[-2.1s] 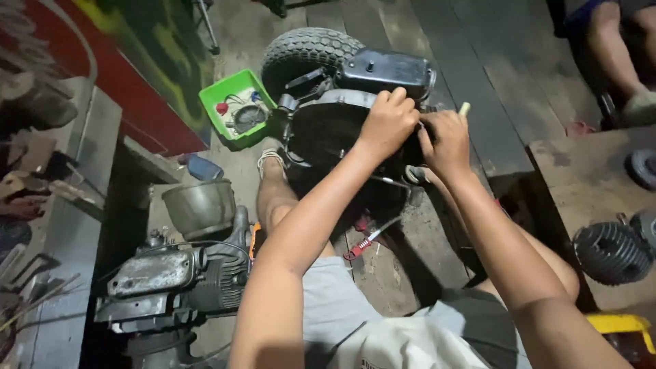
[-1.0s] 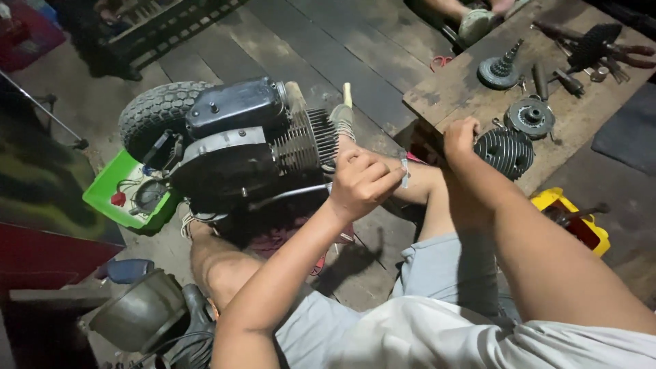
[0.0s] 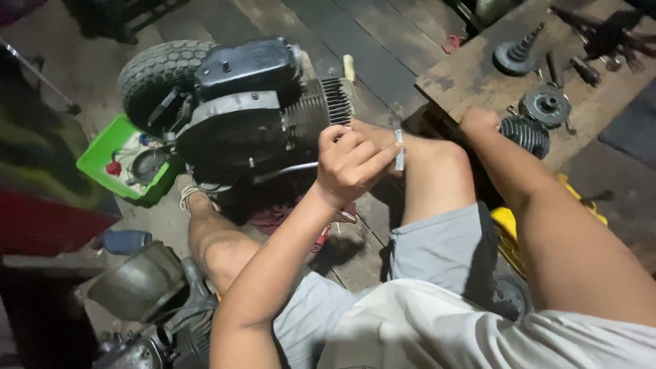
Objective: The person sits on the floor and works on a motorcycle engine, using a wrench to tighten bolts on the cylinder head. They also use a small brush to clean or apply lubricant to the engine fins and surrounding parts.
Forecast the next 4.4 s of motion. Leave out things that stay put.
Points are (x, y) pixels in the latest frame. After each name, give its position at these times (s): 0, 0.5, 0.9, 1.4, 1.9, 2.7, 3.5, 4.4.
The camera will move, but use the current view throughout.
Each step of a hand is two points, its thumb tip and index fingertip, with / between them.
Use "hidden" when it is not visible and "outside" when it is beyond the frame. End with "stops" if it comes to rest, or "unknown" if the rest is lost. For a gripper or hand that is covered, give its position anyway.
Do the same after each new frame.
small silver wrench: (399, 150) (417, 146) (486, 135) (502, 132) (485, 129) (362, 118) (336, 81) (311, 96)
low wooden table: (538, 80) (547, 86) (529, 82) (527, 88) (515, 96) (485, 120) stops
left hand: (398, 150)/(398, 147) (414, 148)/(417, 142) (480, 137)/(491, 130) (501, 137)/(505, 128) (479, 132)/(484, 126) (356, 116)/(360, 111) (266, 104)/(253, 70) (272, 116)/(267, 63)
right hand: (471, 119)/(474, 127) (547, 187)/(516, 186) (527, 164)/(517, 177) (513, 171)/(502, 181) (502, 183)/(494, 194) (366, 121)/(371, 97) (321, 86)/(320, 86) (298, 98)/(300, 97)

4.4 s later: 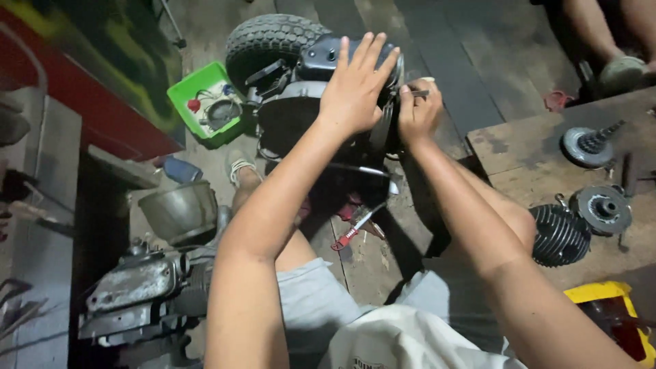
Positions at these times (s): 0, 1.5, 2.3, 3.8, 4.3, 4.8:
small silver wrench: (417, 93) (419, 108) (401, 113) (394, 102) stops
left hand: (372, 99)/(392, 47) (363, 88)/(393, 46) (369, 92)/(394, 46) (369, 94)/(394, 48) (369, 89)/(394, 47) (368, 89)/(393, 47)
right hand: (404, 90)/(406, 90) (407, 101)/(404, 100) (392, 111)/(391, 104) (395, 114)/(389, 101) (397, 108)/(397, 101) (400, 113)/(398, 100)

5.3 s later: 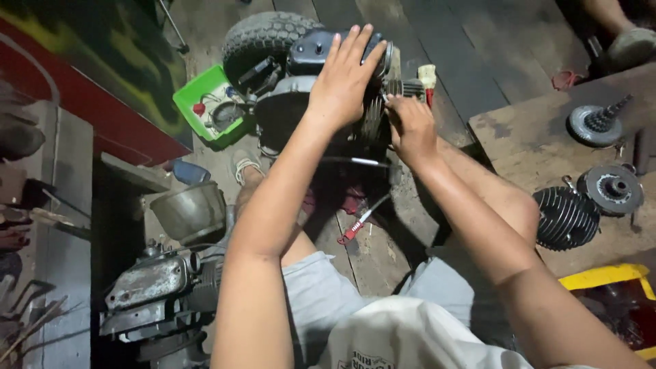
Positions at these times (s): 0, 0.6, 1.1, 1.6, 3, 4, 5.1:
right hand: (390, 114)/(390, 102) (389, 110)/(390, 98) (385, 110)/(380, 95) (388, 115)/(379, 97) (396, 128)/(380, 103) (392, 124)/(379, 102) (381, 116)/(378, 103)

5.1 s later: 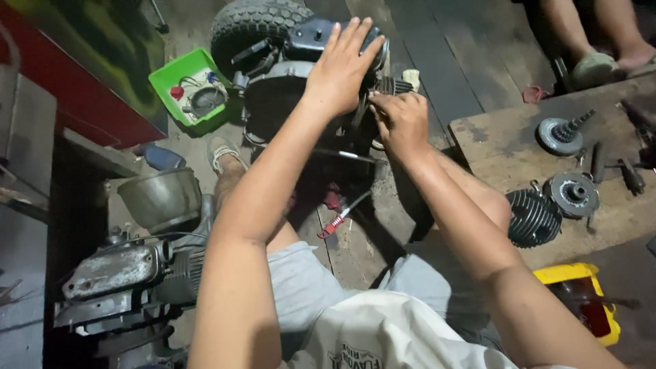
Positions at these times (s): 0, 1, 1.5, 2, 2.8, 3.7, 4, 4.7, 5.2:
right hand: (374, 110)/(372, 97) (379, 121)/(371, 101) (377, 119)/(368, 97) (376, 118)/(367, 95) (380, 131)/(372, 102) (381, 120)/(373, 95) (381, 119)/(371, 94) (375, 116)/(369, 94) (376, 116)/(370, 96)

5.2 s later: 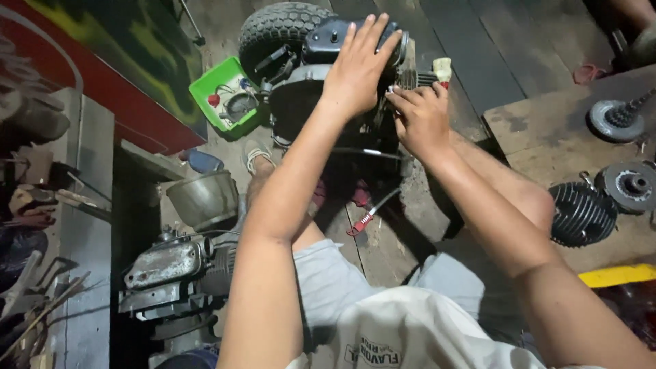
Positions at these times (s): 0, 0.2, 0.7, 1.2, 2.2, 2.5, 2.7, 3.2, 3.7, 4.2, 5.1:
small silver wrench: (391, 90) (391, 90) (389, 92) (393, 92) (391, 94) (407, 87) (407, 93) (389, 101) (388, 104) (380, 112) (383, 118)
left hand: (370, 79)/(395, 30) (369, 78)/(395, 30) (369, 82)/(393, 32) (370, 81)/(392, 32) (370, 100)/(388, 40) (372, 104)/(389, 41) (369, 104)/(388, 42) (369, 104)/(387, 40) (368, 104)/(385, 43) (365, 105)/(389, 41) (362, 99)/(390, 43)
right hand: (398, 114)/(390, 95) (398, 115)/(390, 94) (397, 115)/(389, 95) (399, 114)/(391, 94) (392, 99)/(390, 93) (397, 88)/(396, 89) (395, 91)/(394, 88) (386, 99)/(387, 99) (383, 103)/(384, 102) (376, 110)/(375, 105) (374, 110)/(374, 105)

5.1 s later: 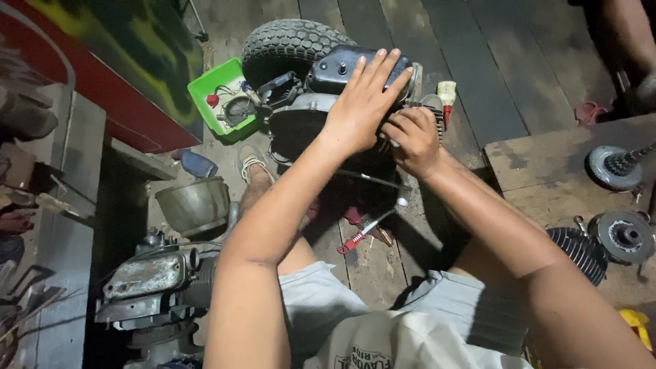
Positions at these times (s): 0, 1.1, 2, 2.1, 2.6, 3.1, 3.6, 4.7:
small silver wrench: (392, 140) (392, 137) (395, 131) (394, 135) (393, 131) (395, 130) stops
left hand: (372, 118)/(406, 67) (371, 113)/(407, 66) (376, 121)/(411, 62) (378, 117)/(412, 63) (377, 116)/(412, 63) (377, 119)/(411, 62) (380, 129)/(412, 61) (381, 134)/(413, 59)

